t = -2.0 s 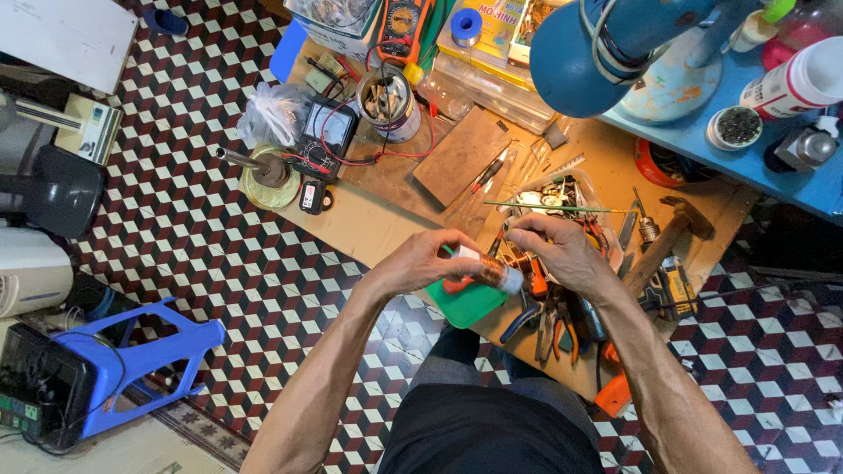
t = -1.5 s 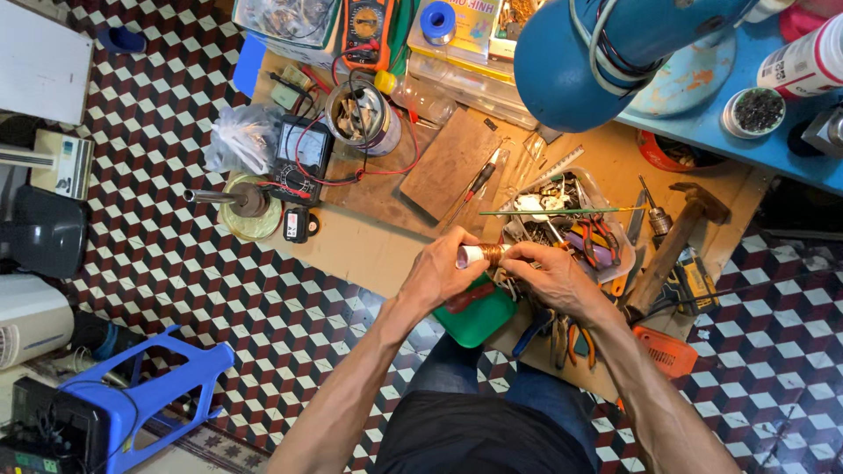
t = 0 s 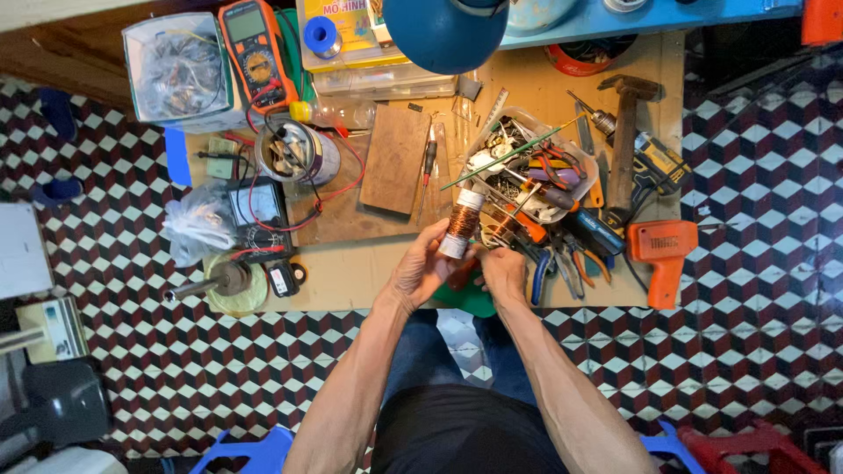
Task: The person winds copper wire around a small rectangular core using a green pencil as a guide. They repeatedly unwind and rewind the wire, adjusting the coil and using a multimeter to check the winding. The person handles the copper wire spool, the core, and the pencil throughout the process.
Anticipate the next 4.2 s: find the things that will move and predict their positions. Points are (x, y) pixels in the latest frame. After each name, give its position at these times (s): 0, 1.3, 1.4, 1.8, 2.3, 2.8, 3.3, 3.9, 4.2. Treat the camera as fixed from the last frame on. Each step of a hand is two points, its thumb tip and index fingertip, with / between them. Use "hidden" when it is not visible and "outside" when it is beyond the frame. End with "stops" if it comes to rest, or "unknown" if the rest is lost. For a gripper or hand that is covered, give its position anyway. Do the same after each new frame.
white spool of copper wire: (461, 224) (406, 206) (367, 189) (334, 164) (347, 173) (359, 200) (361, 193) (362, 164) (357, 184)
small copper-wound transformer core: (495, 234) (464, 214) (435, 194) (386, 147) (391, 154) (394, 159) (396, 157) (396, 153) (400, 158)
left hand: (442, 222)/(465, 225) (378, 206)/(399, 199) (342, 188)/(362, 182) (310, 162)/(325, 156) (330, 166)/(339, 166) (348, 192)/(351, 193) (361, 184)/(345, 182) (358, 156)/(348, 146) (356, 176)/(351, 170)
right hand: (478, 245)/(480, 260) (443, 225)/(481, 230) (417, 206)/(455, 202) (374, 163)/(408, 153) (376, 172)/(413, 157) (413, 189)/(439, 164) (405, 168)/(421, 158) (384, 167)/(411, 137) (383, 173)/(419, 144)

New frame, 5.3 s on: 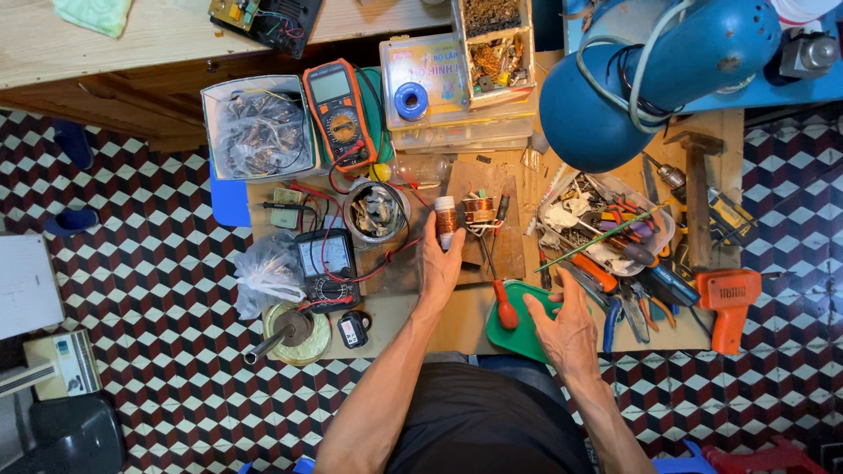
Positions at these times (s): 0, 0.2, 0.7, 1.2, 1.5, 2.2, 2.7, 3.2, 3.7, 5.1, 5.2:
long thin green brush: (602, 237) (602, 237) (602, 237) (602, 237) (602, 237) (602, 237) (602, 237) (602, 237) (586, 232) (676, 278) (680, 282)
small clear plastic bottle: (421, 170) (421, 170) (421, 170) (421, 170) (421, 170) (421, 170) (421, 170) (421, 170) (421, 170) (366, 219) (412, 266)
round metal tin of scraps: (375, 211) (375, 211) (375, 211) (387, 230) (395, 243) (399, 231) stops
left hand: (462, 230)/(435, 210) (457, 237)/(428, 214) (424, 275)/(411, 255) (412, 232)/(353, 202) (422, 246)/(359, 217) (389, 187)/(367, 157) (350, 180)/(341, 174) (369, 171)/(359, 154) (345, 194)/(355, 189) (375, 227)/(354, 206) (423, 277)/(408, 255)
right hand: (527, 299)/(563, 267) (537, 300)/(575, 272) (625, 268)/(629, 246) (729, 119)/(749, 95) (730, 97)/(739, 75) (777, 61)/(842, 0) (601, 216)/(629, 181) (593, 262)/(600, 235) (591, 246)/(590, 231) (610, 265)/(620, 241) (606, 267)/(620, 241)

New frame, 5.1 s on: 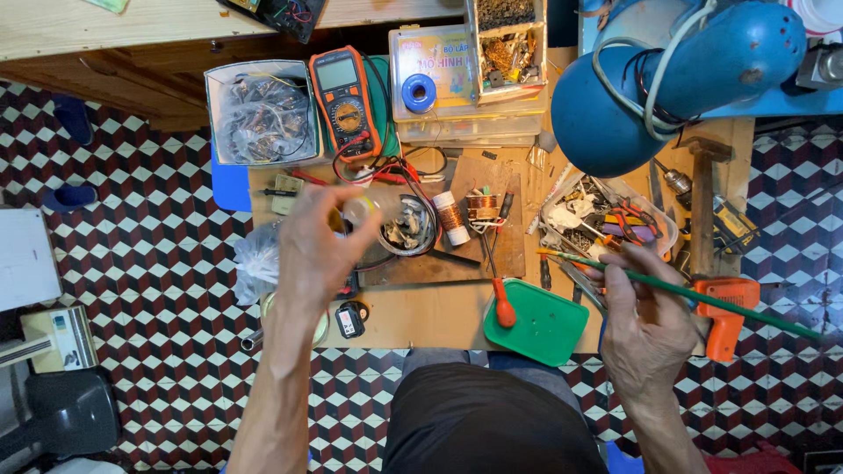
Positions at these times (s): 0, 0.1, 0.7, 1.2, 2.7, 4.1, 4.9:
long thin green brush: (685, 292) (692, 294) (525, 285) (458, 291) hidden (656, 226) (574, 236)
small clear plastic bottle: (365, 213) (411, 264) (428, 278) (427, 278) hidden (536, 169) (536, 169)
left hand: (373, 222)/(353, 199) (421, 275)/(407, 253) (442, 282)/(430, 262) (438, 286)/(429, 261) (555, 171)/(549, 155) (452, 93)/(448, 69) (487, 225)/(457, 194)
right hand: (614, 273)/(626, 249) (611, 275)/(627, 249) (470, 290)/(471, 277) (442, 302)/(445, 264) (586, 168)/(583, 164) (651, 196)/(644, 192) (582, 213)/(574, 211)

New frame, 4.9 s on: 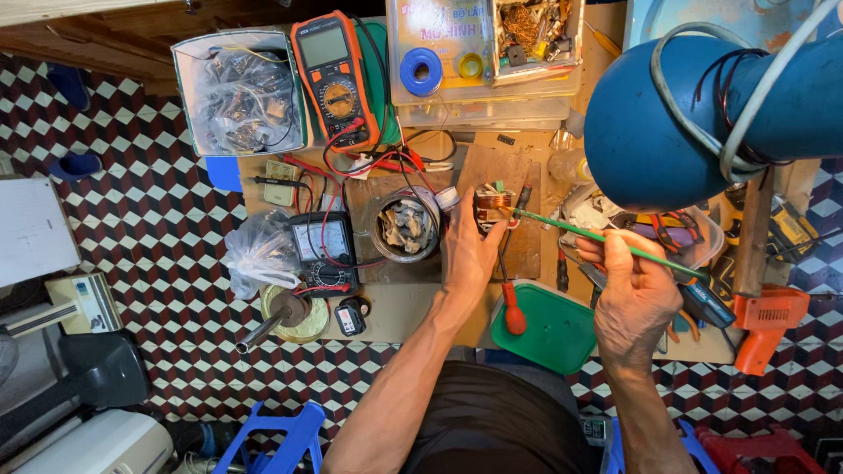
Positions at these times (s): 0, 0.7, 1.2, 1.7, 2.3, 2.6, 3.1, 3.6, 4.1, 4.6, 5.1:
long thin green brush: (606, 241) (604, 240) (608, 239) (609, 239) (616, 237) (608, 233) (612, 234) (600, 237) (619, 235) (580, 246) (548, 258)
right hand: (615, 238)/(605, 232) (607, 236)/(598, 230) (615, 232)/(607, 227) (613, 234)/(605, 227) (623, 231)/(611, 225) (617, 227)/(608, 220) (618, 227)/(605, 221) (605, 232)/(601, 224) (627, 228)/(617, 221) (577, 243)/(578, 235) (534, 258)/(548, 234)

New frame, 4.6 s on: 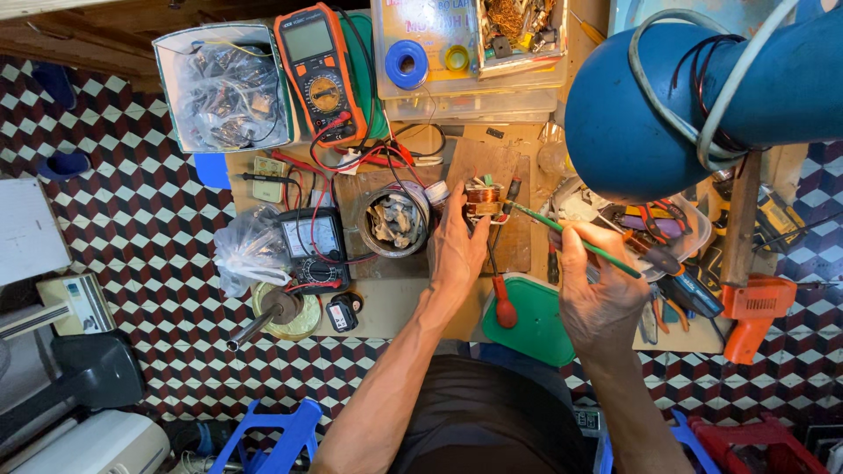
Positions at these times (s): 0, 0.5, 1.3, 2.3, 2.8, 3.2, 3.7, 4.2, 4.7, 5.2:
long thin green brush: (574, 238) (542, 251) (561, 244) (579, 236) (518, 260) (545, 254) (574, 252) (576, 250) (571, 249) (571, 244)
right hand: (571, 235)/(573, 226) (527, 251)/(542, 226) (556, 243)/(555, 228) (580, 236)/(578, 227) (510, 268)/(513, 249) (537, 259)/(538, 244) (569, 251)/(568, 239) (572, 244)/(569, 235) (567, 244)/(567, 236) (565, 240)/(566, 230)

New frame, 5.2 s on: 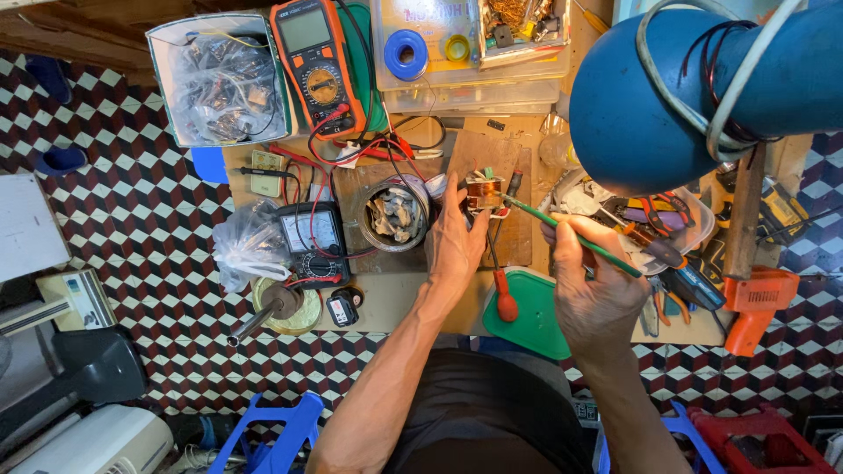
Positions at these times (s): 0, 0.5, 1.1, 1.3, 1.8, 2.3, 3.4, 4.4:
small copper-wound transformer core: (485, 192) (485, 194) (484, 190) (485, 191) (484, 192) (487, 191) (513, 185) (516, 182)
long thin green brush: (570, 236) (574, 235) (549, 239) (561, 236) (570, 233) (601, 235) (660, 188) (632, 159)
left hand: (486, 214)/(449, 173) (485, 213)/(449, 173) (486, 214)/(449, 173) (487, 212)/(450, 173) (487, 213)/(450, 171) (490, 212)/(453, 172) (519, 215)/(504, 173) (536, 244)/(534, 207)
right hand: (565, 231)/(566, 221) (568, 229)/(570, 218) (542, 238)/(546, 226) (560, 232)/(559, 220) (566, 229)/(567, 217) (599, 232)/(598, 222) (688, 233)/(673, 220) (660, 194)/(637, 180)

